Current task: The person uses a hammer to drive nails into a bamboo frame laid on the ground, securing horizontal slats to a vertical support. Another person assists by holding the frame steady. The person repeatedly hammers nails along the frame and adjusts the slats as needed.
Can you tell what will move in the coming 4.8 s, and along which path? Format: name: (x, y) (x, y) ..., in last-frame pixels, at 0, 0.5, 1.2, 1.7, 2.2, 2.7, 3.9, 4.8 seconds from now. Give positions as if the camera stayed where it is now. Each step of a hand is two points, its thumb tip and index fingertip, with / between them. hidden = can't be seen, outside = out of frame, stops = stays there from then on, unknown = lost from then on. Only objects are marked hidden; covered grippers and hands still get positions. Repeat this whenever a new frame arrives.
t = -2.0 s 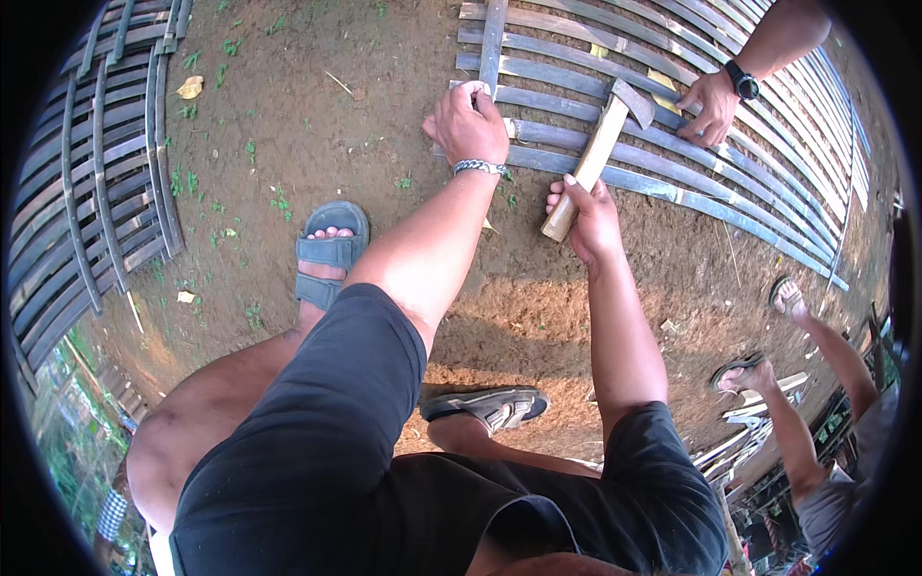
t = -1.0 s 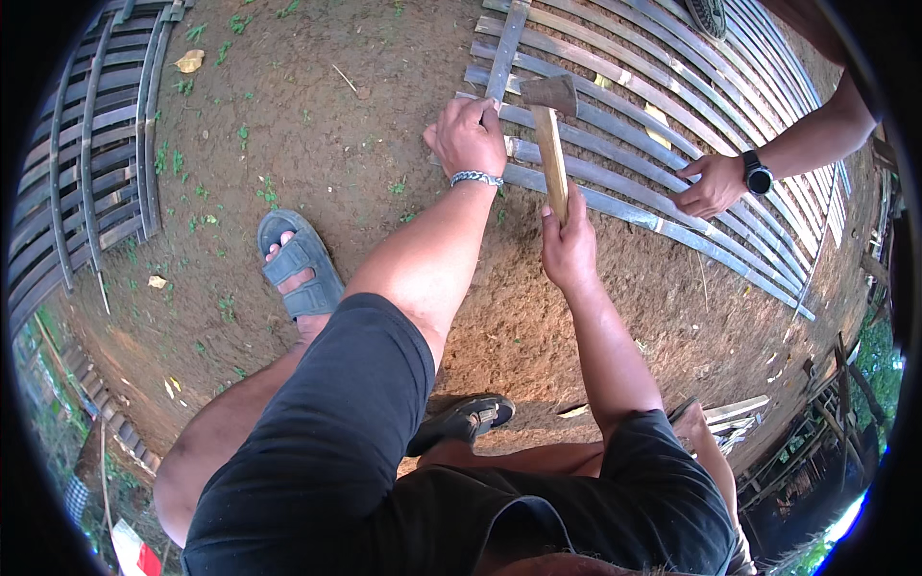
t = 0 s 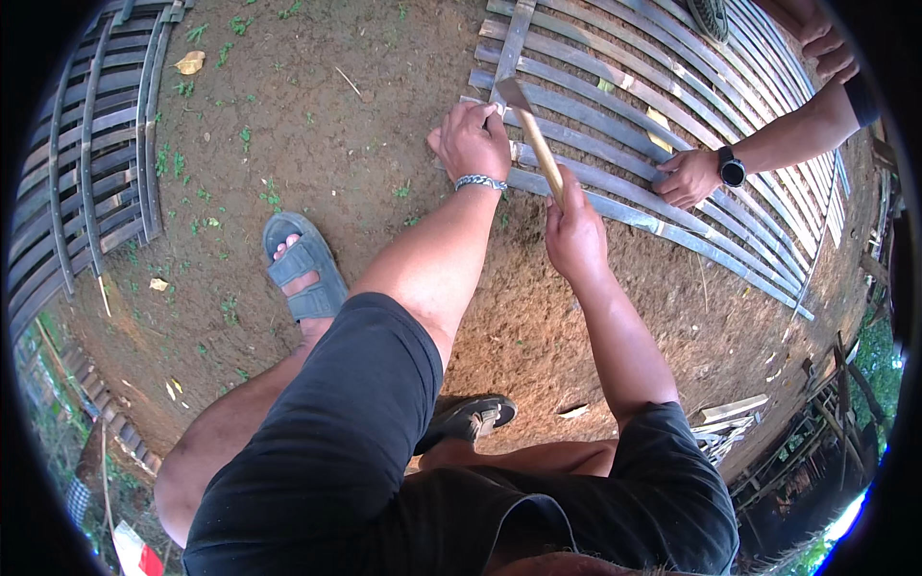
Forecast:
hatchet with wooden handle: (536, 141) (537, 139) (539, 145) (538, 143) (571, 143) (564, 175) (541, 147) (573, 165)
left hand: (493, 116)/(494, 112) (492, 115)/(495, 113) (492, 115)/(494, 112) (494, 115)/(494, 112) (496, 118)/(489, 106) (481, 127)/(450, 102) (481, 126)/(457, 105) (483, 128)/(459, 105)
right hand: (556, 201)/(562, 165) (555, 202)/(562, 163) (552, 208)/(557, 168) (553, 207)/(561, 167) (559, 203)/(582, 172) (554, 235)/(575, 204) (546, 200)/(561, 168) (550, 201)/(567, 168)

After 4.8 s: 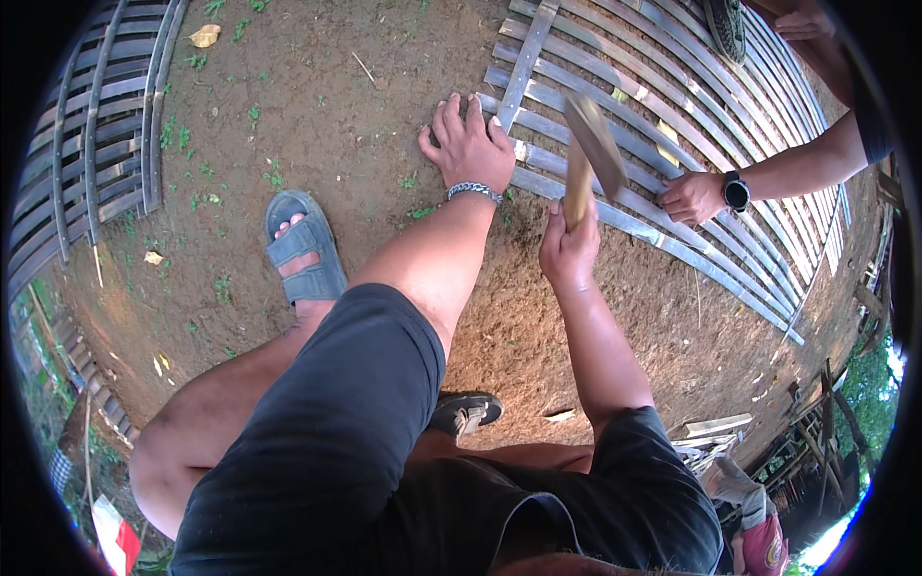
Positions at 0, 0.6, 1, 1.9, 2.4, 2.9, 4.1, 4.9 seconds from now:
hatchet with wooden handle: (581, 170) (550, 144) (581, 147) (567, 139) (539, 148) (589, 166) (595, 211) (516, 299)
left hand: (493, 125)/(471, 100) (493, 123)/(471, 98) (493, 121)/(473, 95) (494, 123)/(473, 97) (493, 124)/(473, 98) (496, 125)/(475, 97) (494, 125)/(467, 97) (447, 114)/(454, 99)
right hand: (554, 204)/(575, 172) (552, 201)/(568, 168) (560, 199)/(581, 169) (559, 195)/(577, 176) (558, 201)/(572, 179) (564, 197)/(577, 184) (579, 263)/(598, 249) (501, 333)/(529, 333)

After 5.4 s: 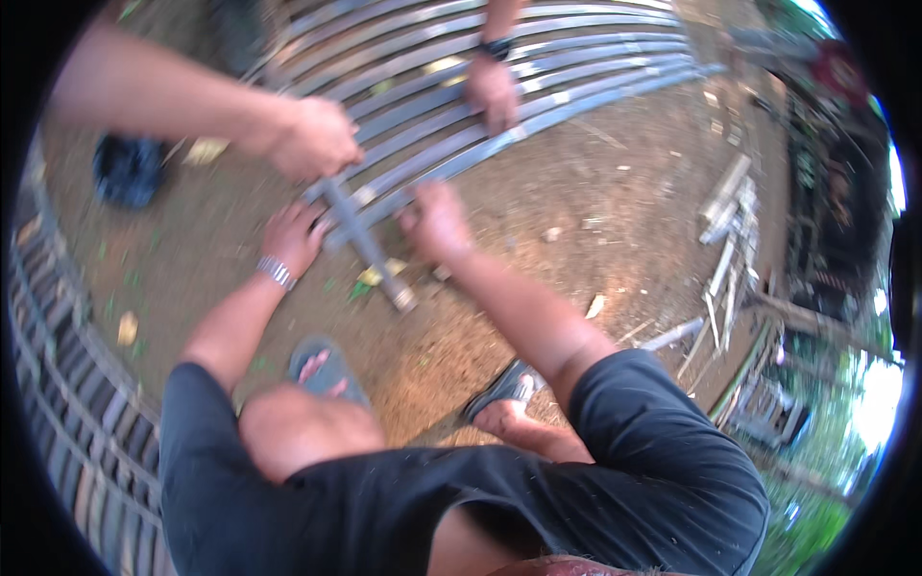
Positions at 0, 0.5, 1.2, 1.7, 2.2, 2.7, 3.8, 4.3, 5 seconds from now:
left hand: (322, 228)/(318, 212) (330, 232)/(322, 218) (327, 228)/(317, 215) (325, 230)/(315, 215) (324, 228)/(314, 215) (327, 256)/(325, 226) (327, 280)/(322, 244) (141, 159)/(139, 158) (147, 164)/(147, 166)
right hand: (404, 215)/(411, 191) (405, 188)/(398, 171) (403, 179)/(394, 167) (399, 181)/(393, 168) (399, 181)/(392, 167) (400, 218)/(391, 188) (369, 251)/(356, 201) (378, 255)/(359, 202) unknown

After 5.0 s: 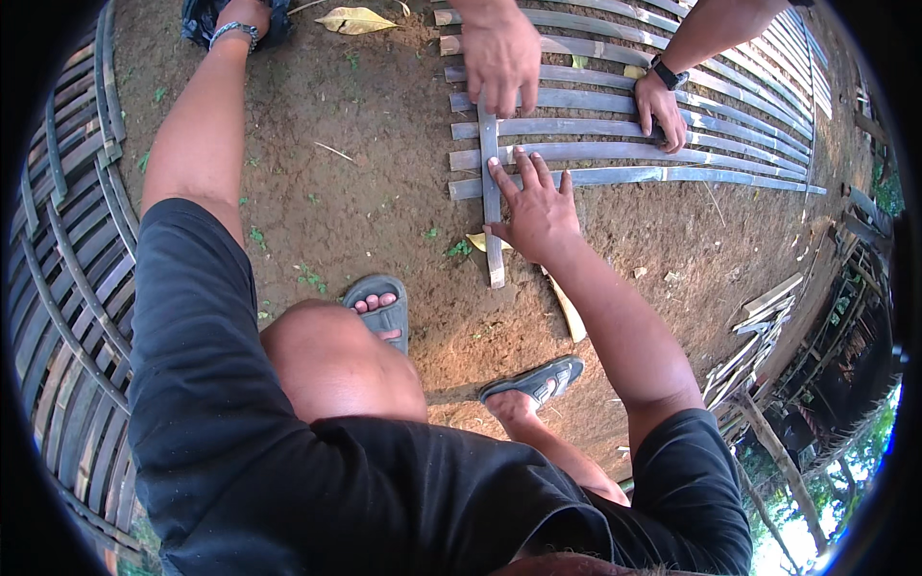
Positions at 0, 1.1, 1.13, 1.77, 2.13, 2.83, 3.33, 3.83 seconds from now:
hatchet with wooden handle: (563, 300) (563, 300) (563, 300) (563, 300) (563, 300) (554, 270) (573, 283) (571, 278)
left hand: (243, 11)/(241, 14) (243, 2)/outside (242, 1)/outside (257, 11)/(259, 3) (434, 233)/(434, 228) (473, 162)/(470, 156) (481, 154)/(479, 149) (482, 155)/(480, 149)

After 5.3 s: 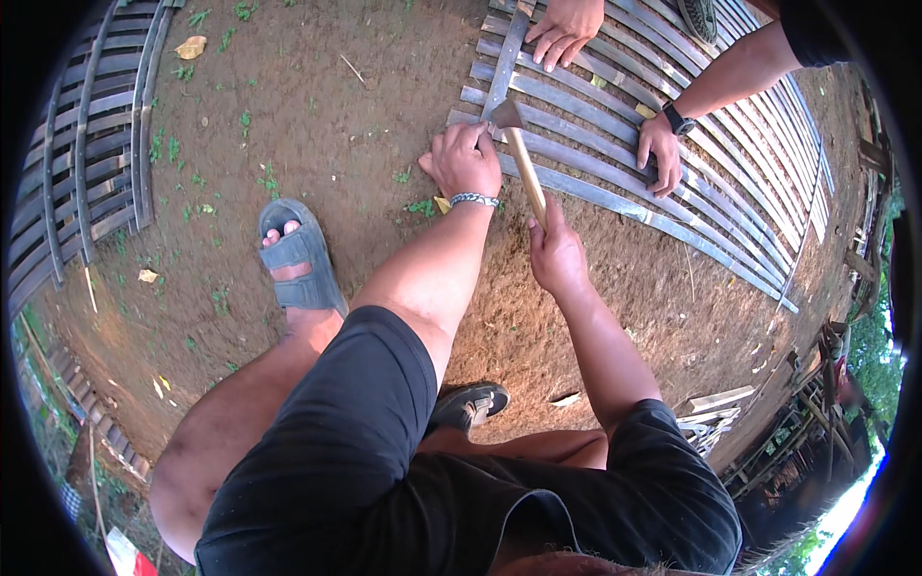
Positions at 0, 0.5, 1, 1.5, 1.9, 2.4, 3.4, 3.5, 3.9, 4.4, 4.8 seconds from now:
hatchet with wooden handle: (523, 164) (526, 163) (533, 155) (523, 160) (513, 160) (539, 159) (530, 160) (557, 164) (564, 177) (522, 158) (519, 157)
left hand: (484, 134)/(485, 127) (485, 133)/(485, 129) (483, 134)/(485, 128) (483, 134)/(485, 128) (484, 135)/(485, 131) (484, 133)/(485, 128) (472, 145)/(458, 113) (473, 145)/(459, 114) unknown

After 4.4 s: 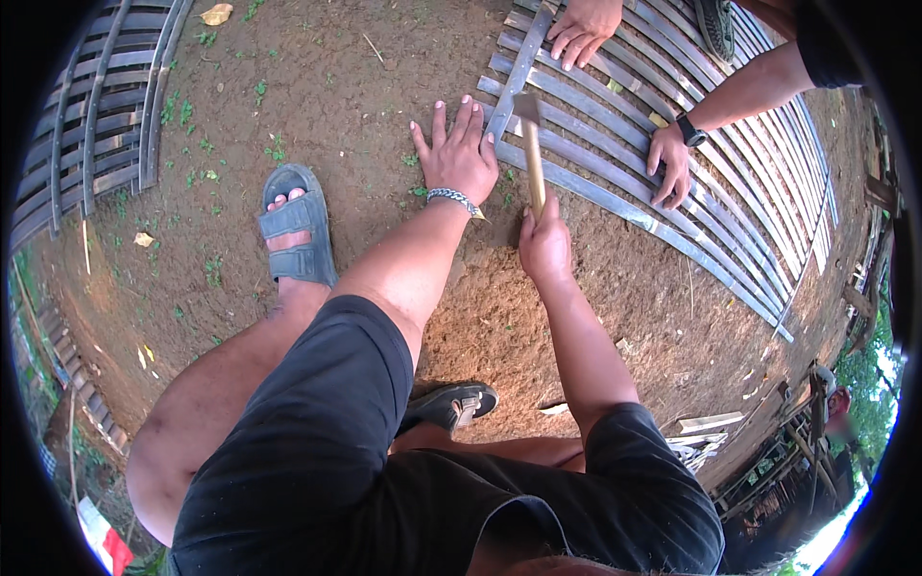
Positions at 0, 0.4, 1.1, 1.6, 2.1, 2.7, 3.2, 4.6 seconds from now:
hatchet with wooden handle: (533, 157) (530, 156) (526, 162) (595, 213) (555, 165) (564, 302) (534, 372) (343, 332)
left hand: (485, 138)/(474, 106) (486, 141)/(475, 110) (485, 139)/(475, 105) (487, 139)/(477, 106) (486, 135)/(475, 104) (442, 184)/(417, 151) (523, 304)/(497, 320) outside
right hand: (531, 215)/(544, 189) (526, 215)/(542, 188) (526, 218)/(540, 197) (535, 213)/(557, 195) (541, 219)/(558, 202) (584, 346)/(591, 333) (508, 382)/(500, 385) (293, 386)/(306, 394)

